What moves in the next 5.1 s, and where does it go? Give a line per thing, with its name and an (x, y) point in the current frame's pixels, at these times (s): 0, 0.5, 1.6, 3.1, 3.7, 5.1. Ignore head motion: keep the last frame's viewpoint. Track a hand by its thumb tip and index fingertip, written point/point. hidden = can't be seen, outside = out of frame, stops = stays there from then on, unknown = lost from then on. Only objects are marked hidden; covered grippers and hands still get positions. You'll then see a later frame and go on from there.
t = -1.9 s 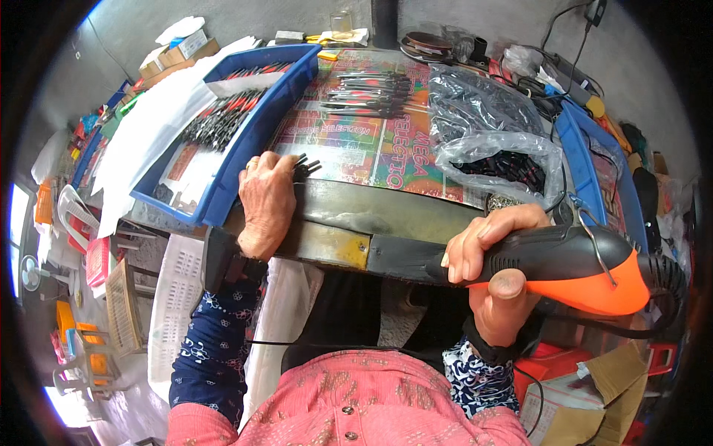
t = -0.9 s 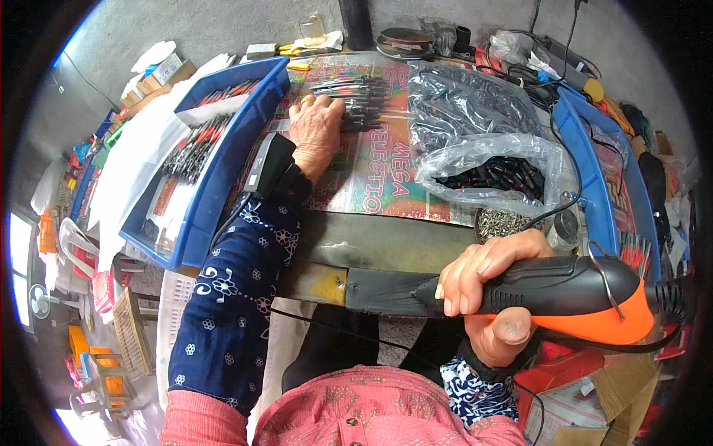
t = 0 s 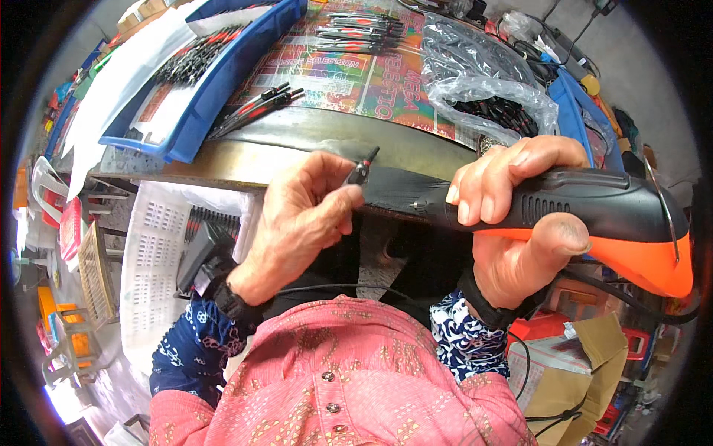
black and orange electric screwdriver: (566, 214) (528, 208) (478, 169) (473, 171) (428, 144) (485, 179)
black and red drawing compass: (359, 175) (370, 211) (372, 209) stops
left hand: (361, 187)/(358, 176) (374, 214)/(375, 215) stops
right hand: (598, 252)/(513, 145) (554, 242)/(468, 132) (530, 183)/(439, 111) (515, 202)/(420, 112) (415, 127)/(392, 106) (409, 190)/(409, 120)

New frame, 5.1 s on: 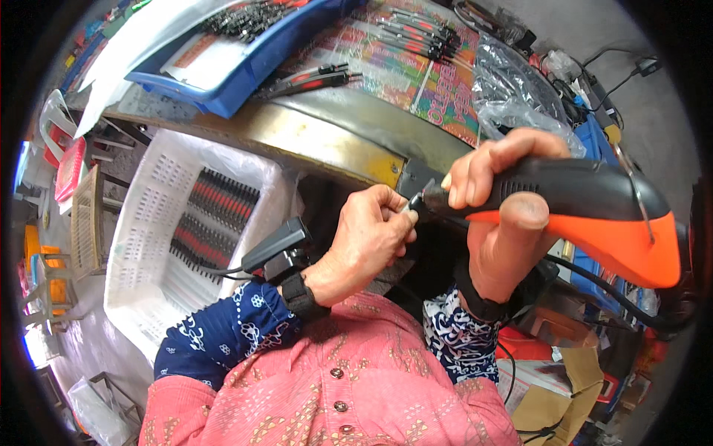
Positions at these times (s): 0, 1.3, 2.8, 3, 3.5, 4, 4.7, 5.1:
black and orange electric screwdriver: (563, 206) (606, 212) (600, 238) (595, 243) (576, 227) (566, 215) (552, 200) (547, 189)
black and red drawing compass: hidden hidden (442, 136) (411, 195) (409, 206) stops
left hand: (413, 214)/(409, 216) (415, 52)/(419, 43) (442, 146)/(436, 140) (410, 205)/(408, 198) (415, 210)/(411, 214) stops
right hand: (538, 203)/(495, 138) (612, 229)/(564, 174) (624, 273)/(571, 183) (624, 276)/(566, 178) (609, 264)/(541, 159) unknown

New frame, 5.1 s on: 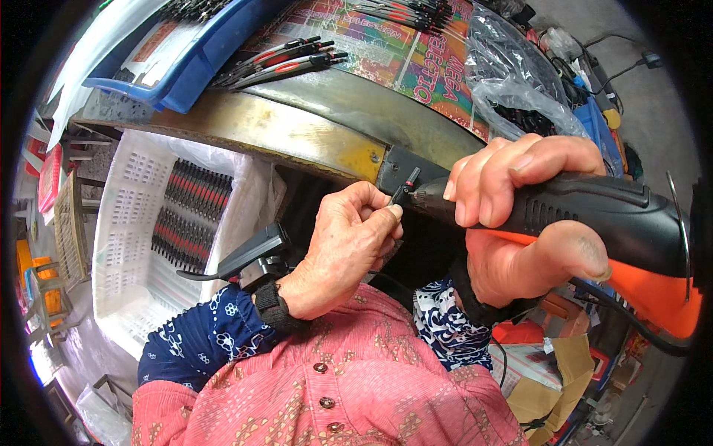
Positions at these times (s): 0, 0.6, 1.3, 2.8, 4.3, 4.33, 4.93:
black and orange electric screwdriver: (568, 221) (562, 220) (557, 225) (572, 241) (617, 236) (616, 235) (610, 252)
right hand: (624, 269)/(528, 131) (623, 273)/(518, 134) (625, 296)/(520, 131) (573, 272)/(500, 134) (619, 253)/(572, 182) (618, 254)/(571, 181) (582, 269)/(580, 195)

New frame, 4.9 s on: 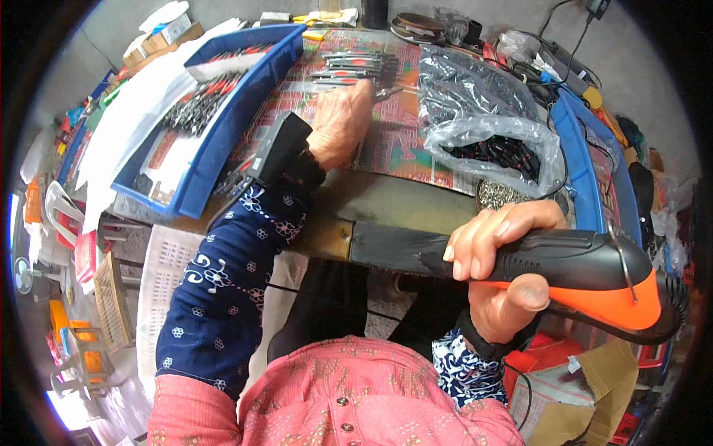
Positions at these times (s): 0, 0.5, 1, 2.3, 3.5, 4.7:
black and orange electric screwdriver: (551, 270) (536, 318) (466, 316) (421, 288) (403, 290) (410, 267)
black and red drawing compass: (374, 97) (375, 240) (372, 266) stops
left hand: (368, 103)/(364, 97) (379, 251)/(377, 240) (374, 271)/(375, 273) stops
right hand: (502, 302)/(510, 221) (539, 368)/(506, 233) (464, 380)/(432, 217) (395, 338)/(397, 208) (401, 347)/(381, 203) (346, 301)/(387, 193)

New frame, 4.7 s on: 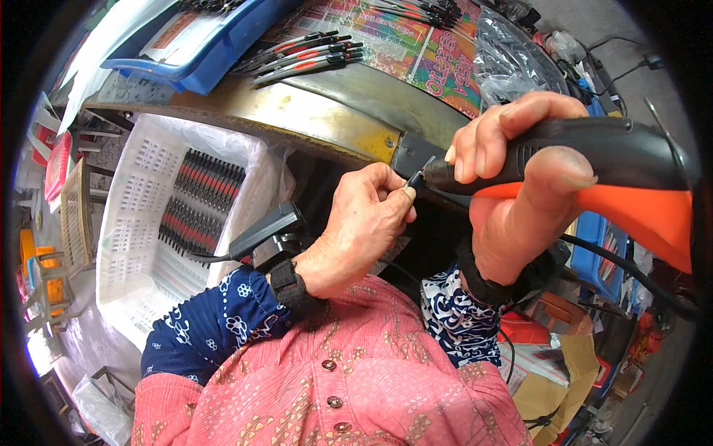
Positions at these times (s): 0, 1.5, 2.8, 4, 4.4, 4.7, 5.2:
black and orange electric screwdriver: (570, 167) (627, 220) (619, 254) (577, 202) (571, 191) stops
black and red drawing compass: hidden hidden (439, 137) (411, 181) stops
left hand: (413, 189)/(410, 197) (403, 24)/(410, 13) (443, 151)/(434, 140) (413, 190)/(410, 197) stops
right hand: (579, 167)/(512, 101) (627, 231)/(577, 162) (633, 308)/(595, 194) (629, 245)/(542, 128) (629, 237)/(532, 120) (628, 234)/(527, 118) (619, 231)/(519, 114)

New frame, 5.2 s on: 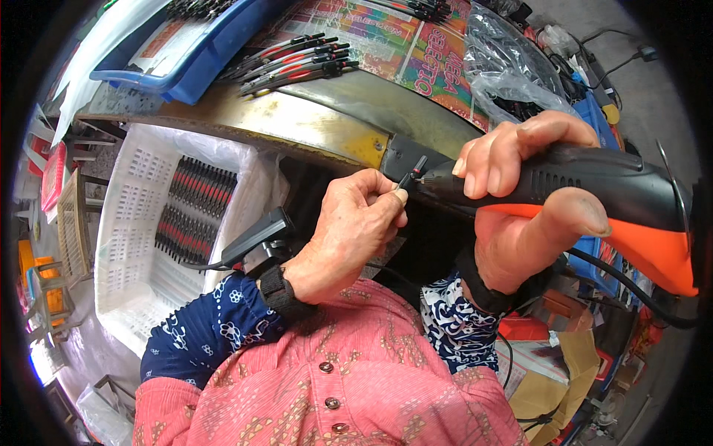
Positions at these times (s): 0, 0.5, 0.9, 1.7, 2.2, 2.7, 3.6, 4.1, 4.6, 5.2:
black and orange electric screwdriver: (568, 193) (566, 195) (554, 162) (549, 144) (564, 169) (581, 205) (503, 169) (494, 172) (489, 173) (485, 172)
black and red drawing compass: (404, 183) (404, 184) (403, 184) (406, 184) (406, 182) (349, 118) hidden hidden hidden hidden
bunch of black and red drawing compasses: (293, 64) (293, 64) (293, 64) (293, 64) (293, 64) (293, 64) (313, 55) (324, 58) (298, 87) (167, 219)
left hand: (407, 193)/(402, 202) (408, 193)/(402, 202) (405, 191)/(401, 204) (406, 190)/(404, 204) (409, 189)/(401, 201) (346, 127)/(333, 132) (321, 74)/(290, 44) (323, 70)/(308, 45) (295, 103)/(290, 76) (172, 231)/(169, 216)
right hand: (621, 238)/(511, 111) (639, 252)/(521, 112) (637, 194)/(511, 93) (561, 145)/(490, 86) (592, 187)/(496, 84) (606, 215)/(542, 145) (513, 162)/(468, 147) (522, 157)/(472, 143) (533, 149)/(480, 135) (523, 135)/(477, 128)

